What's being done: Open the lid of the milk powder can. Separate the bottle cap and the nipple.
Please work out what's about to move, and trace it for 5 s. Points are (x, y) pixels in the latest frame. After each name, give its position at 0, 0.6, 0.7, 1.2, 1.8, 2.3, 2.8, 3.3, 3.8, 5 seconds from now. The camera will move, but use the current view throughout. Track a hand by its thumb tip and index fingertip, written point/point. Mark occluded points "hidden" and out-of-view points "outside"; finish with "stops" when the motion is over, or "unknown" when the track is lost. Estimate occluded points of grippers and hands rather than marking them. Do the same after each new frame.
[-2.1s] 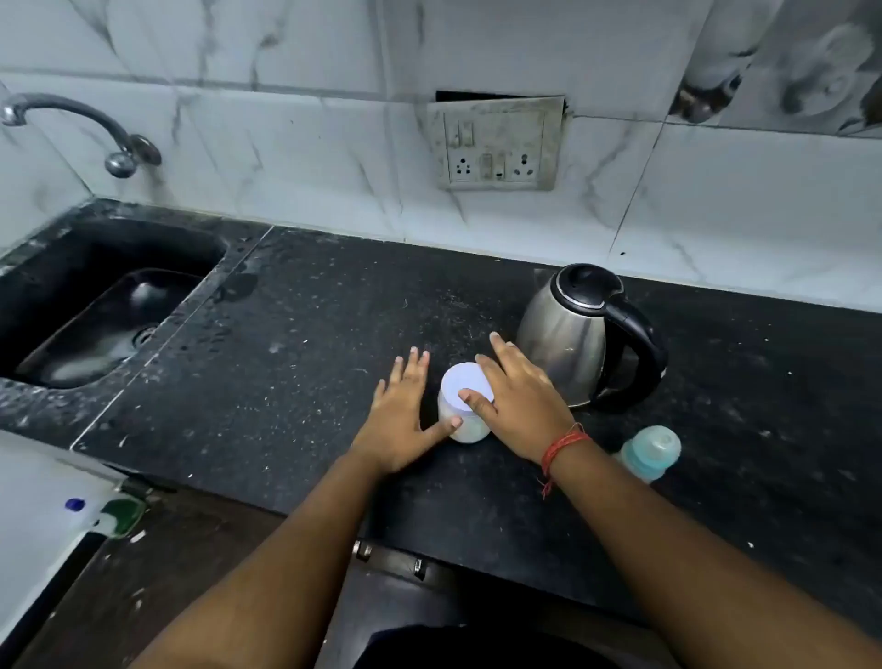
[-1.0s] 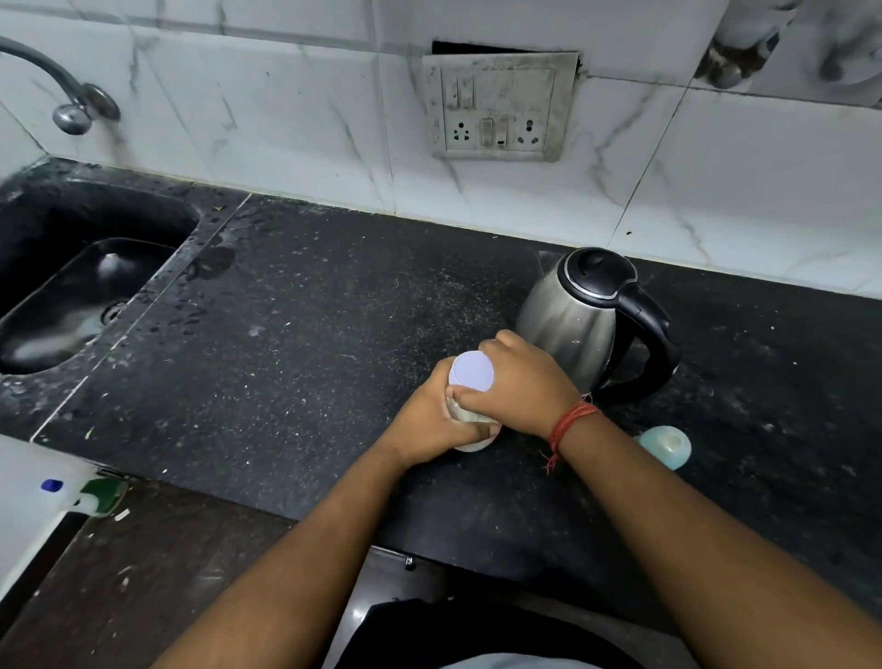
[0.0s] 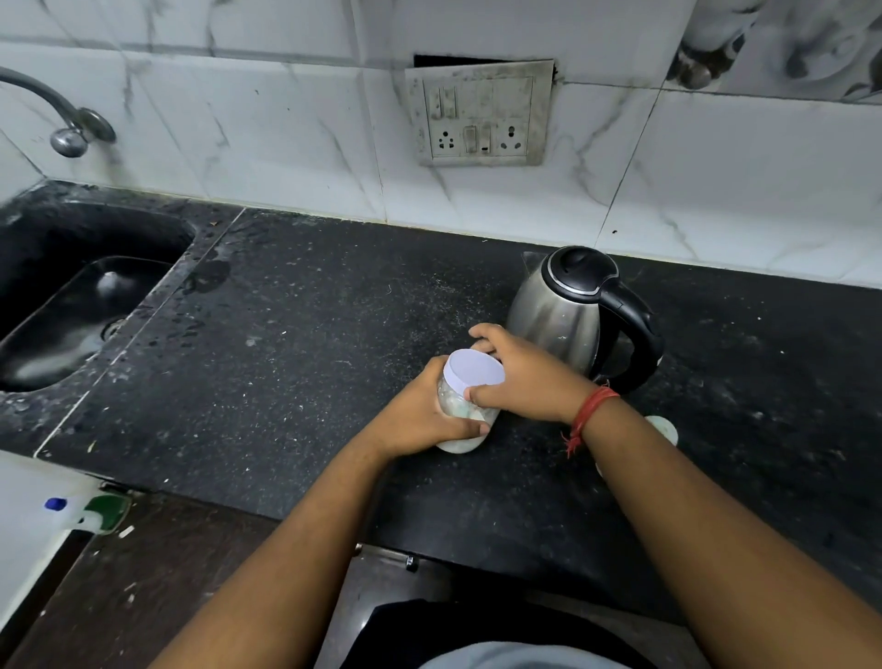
clear milk powder jar: (466, 414) (462, 415) (463, 411) (470, 412) (453, 388) (424, 383) stops
lavender round lid: (474, 371) (473, 373) (473, 370) (483, 369) (505, 327) (500, 412) (493, 424) (492, 425) (501, 422) (501, 422)
baby bottle body: (616, 463) (616, 463) (616, 463) (616, 463) (616, 463) (616, 463) (616, 463) (616, 463) (616, 463) (650, 475)
mint green measuring scoop: hidden hidden hidden hidden (454, 374) (427, 375) stops
left hand: (484, 429)/(464, 364) (480, 429)/(459, 361) (480, 429)/(461, 360) (488, 429)/(471, 355) (466, 419)/(446, 354) (446, 416)/(419, 354) (445, 418)/(415, 353) (414, 380)/(376, 331) (512, 386)/(482, 316) (644, 476)/(633, 432)
right hand: (466, 394)/(469, 329) (470, 399)/(465, 328) (474, 397)/(466, 325) (483, 397)/(468, 324) (487, 349)/(505, 297) (488, 436)/(505, 383) (481, 446)/(498, 394) (478, 438)/(500, 391) (503, 438)/(517, 386) (629, 455)/(646, 425)

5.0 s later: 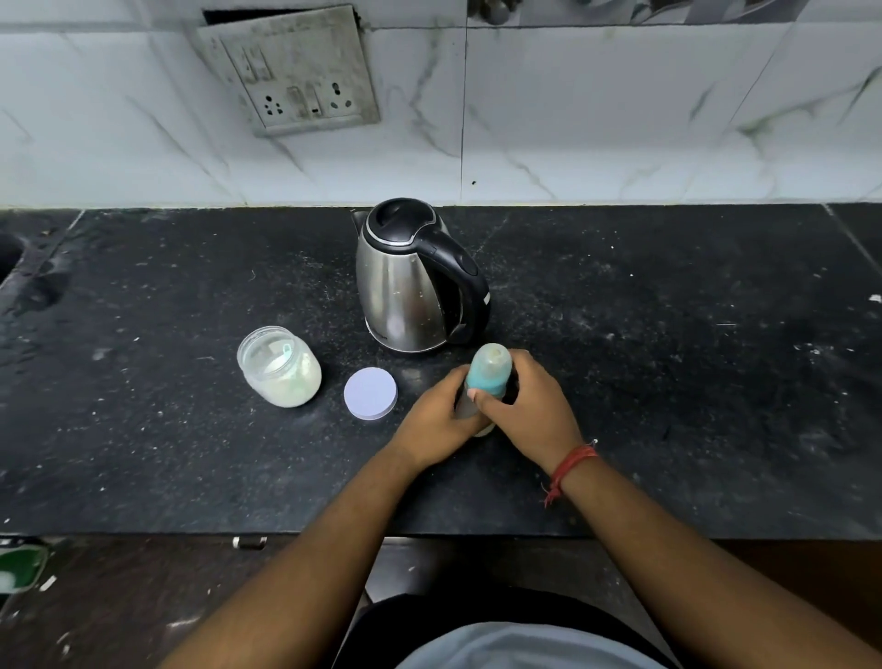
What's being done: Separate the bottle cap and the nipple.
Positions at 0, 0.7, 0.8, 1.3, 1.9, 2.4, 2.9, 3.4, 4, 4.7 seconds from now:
baby bottle body: (477, 408) (429, 410) (420, 411) (379, 429) (416, 406) (401, 402) (407, 398) (427, 402) (424, 392) (429, 359)
clear bottle cap: (492, 363) (448, 341) (438, 337) (397, 352) (424, 335) (414, 321) (493, 373) (506, 393) (486, 390) (433, 384)
nipple with blue ring: (487, 381) (446, 368) (439, 366) (413, 377) (441, 364) (422, 350) (416, 361) (434, 365) (429, 342) (454, 312)
left hand: (492, 411)/(485, 373) (458, 406)/(455, 376) (446, 405)/(450, 380) (414, 423)/(421, 419) (444, 403)/(449, 367) (430, 399)/(433, 374) (436, 403)/(426, 361) (454, 407)/(443, 361) (444, 391)/(439, 355) (450, 375)/(450, 330)
right hand: (473, 394)/(489, 363) (424, 339)/(455, 360) (416, 339)/(445, 356) (412, 367)/(399, 352) (413, 336)/(441, 349) (435, 309)/(434, 312) (492, 380)/(509, 355) (508, 406)/(522, 367) (450, 351)/(459, 347) (414, 316)/(421, 320)

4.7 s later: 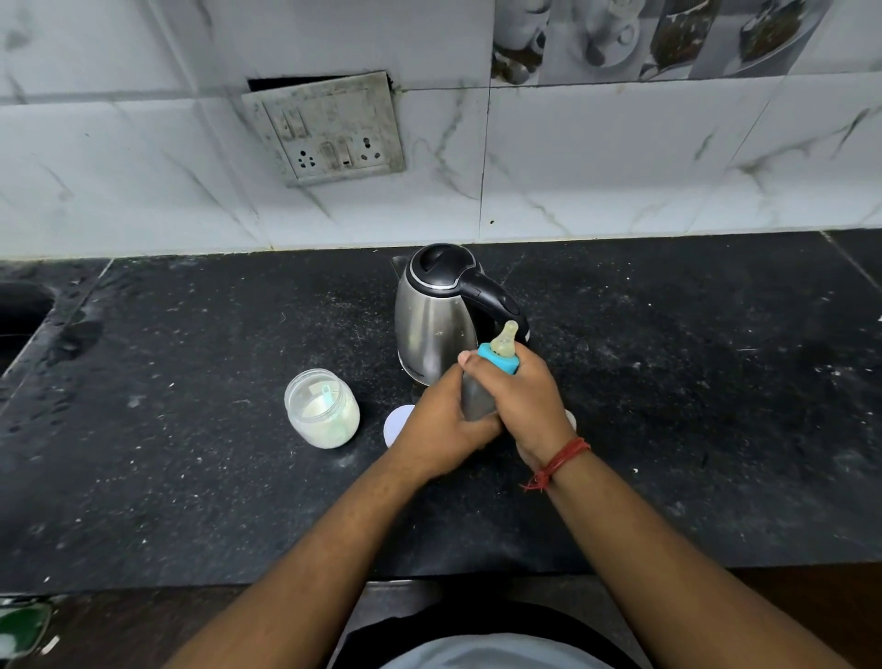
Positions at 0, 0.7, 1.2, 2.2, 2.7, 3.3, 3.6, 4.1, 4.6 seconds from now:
nipple with blue ring: (500, 350) (491, 339) (479, 341) (483, 340) (477, 337) (470, 339) (484, 340) (504, 322) (546, 393)
right hand: (465, 356)/(470, 359) (462, 350)/(467, 329) (473, 352)/(481, 337) (480, 351)/(473, 336) (470, 356)/(487, 327) (485, 358)/(485, 315) (462, 363)/(474, 336) (494, 343)/(490, 315) (526, 411)/(547, 382)

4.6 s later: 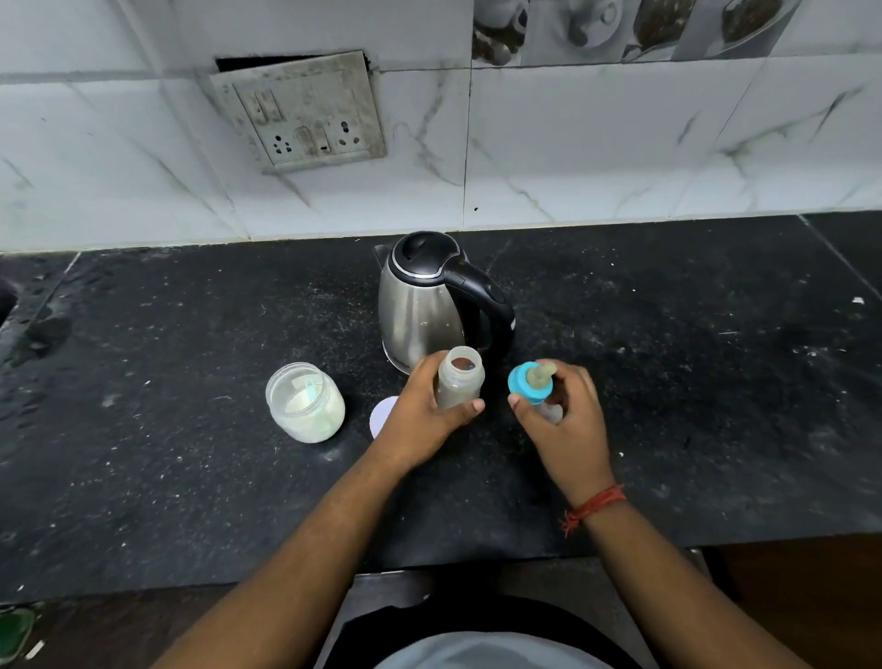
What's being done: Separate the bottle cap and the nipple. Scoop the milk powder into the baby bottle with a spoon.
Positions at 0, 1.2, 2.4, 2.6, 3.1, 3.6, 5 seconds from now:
clear milk powder jar: (306, 404) (306, 404) (306, 404) (306, 404) (304, 399) (321, 386) (359, 399)
baby bottle body: (459, 382) (485, 406) (474, 406) stops
nipple with blue ring: (532, 381) (552, 462) stops
mint green measuring scoop: (310, 390) (310, 390) (310, 390) (310, 390) (308, 392) (322, 378) (370, 398)
left hand: (484, 403)/(464, 357) (501, 428)/(489, 384) (299, 386)/(267, 344) (279, 411)/(237, 363) (321, 428)/(290, 371) (340, 419)/(308, 356) (383, 431)/(351, 363)
right hand: (513, 400)/(533, 370) (536, 485)/(565, 439) (352, 397)/(362, 356) (330, 399)/(333, 357) (335, 407)/(322, 373) (352, 402)/(332, 365) (375, 394)/(378, 391)

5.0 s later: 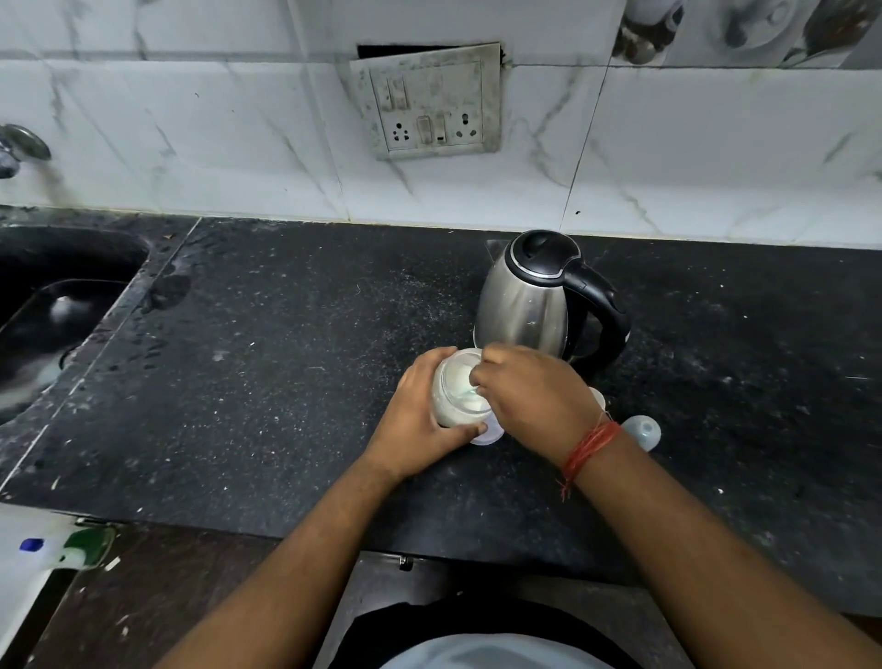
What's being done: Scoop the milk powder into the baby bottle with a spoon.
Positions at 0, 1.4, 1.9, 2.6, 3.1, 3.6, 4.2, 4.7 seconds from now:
clear milk powder jar: (458, 390) (461, 381) (433, 374) (406, 377) stops
baby bottle body: (597, 400) (597, 400) (597, 400) (597, 400) (597, 400) (597, 400) (586, 411) (558, 403)
mint green measuring scoop: (469, 390) (463, 389) (466, 361) (455, 363) (472, 351) (591, 358) (638, 386) (601, 371)
left hand: (479, 426)/(455, 353) (487, 418)/(450, 342) (462, 405)/(423, 347) (425, 402)/(381, 352) (432, 380)/(399, 327) (566, 438)/(542, 378) (601, 429)/(590, 390) (579, 426)/(557, 376)
right hand: (481, 388)/(483, 385) (486, 378)/(481, 380) (503, 360)/(498, 358) (488, 364)/(483, 364) (510, 358)/(504, 357) (648, 381)/(640, 374) (699, 403)/(693, 400) (656, 379)/(650, 374)

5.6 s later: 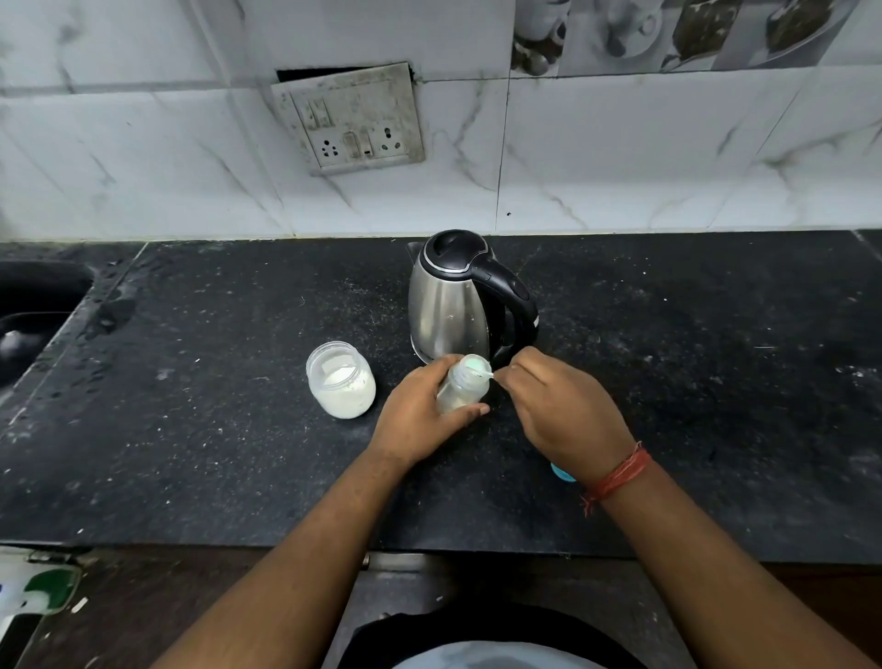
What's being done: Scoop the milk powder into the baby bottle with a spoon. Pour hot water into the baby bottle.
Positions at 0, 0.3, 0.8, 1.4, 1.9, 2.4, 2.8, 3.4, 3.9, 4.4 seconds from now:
baby bottle body: (464, 386) (467, 386) (472, 384) (494, 400) (486, 405) stops
mint green measuring scoop: (481, 370) (485, 369) (511, 351) (525, 366) (513, 360) (413, 334) (332, 356) hidden hidden (344, 371)
left hand: (489, 408)/(472, 362) (491, 407)/(475, 362) (493, 406)/(476, 367) (507, 424)/(496, 388) (500, 411)/(465, 357) (365, 364)/(349, 322) (292, 365)/(274, 329) (293, 371)/(281, 333) (315, 362)/(298, 320) (449, 378)/(431, 324)
right hand: (517, 387)/(507, 381) (522, 381)/(511, 376) (555, 352)/(544, 350) (560, 376)/(554, 373) (548, 370)/(543, 366) (449, 342)/(443, 338) (349, 345)/(344, 348) (340, 358)/(340, 352) (332, 352)/(340, 347) (483, 347)/(486, 337)

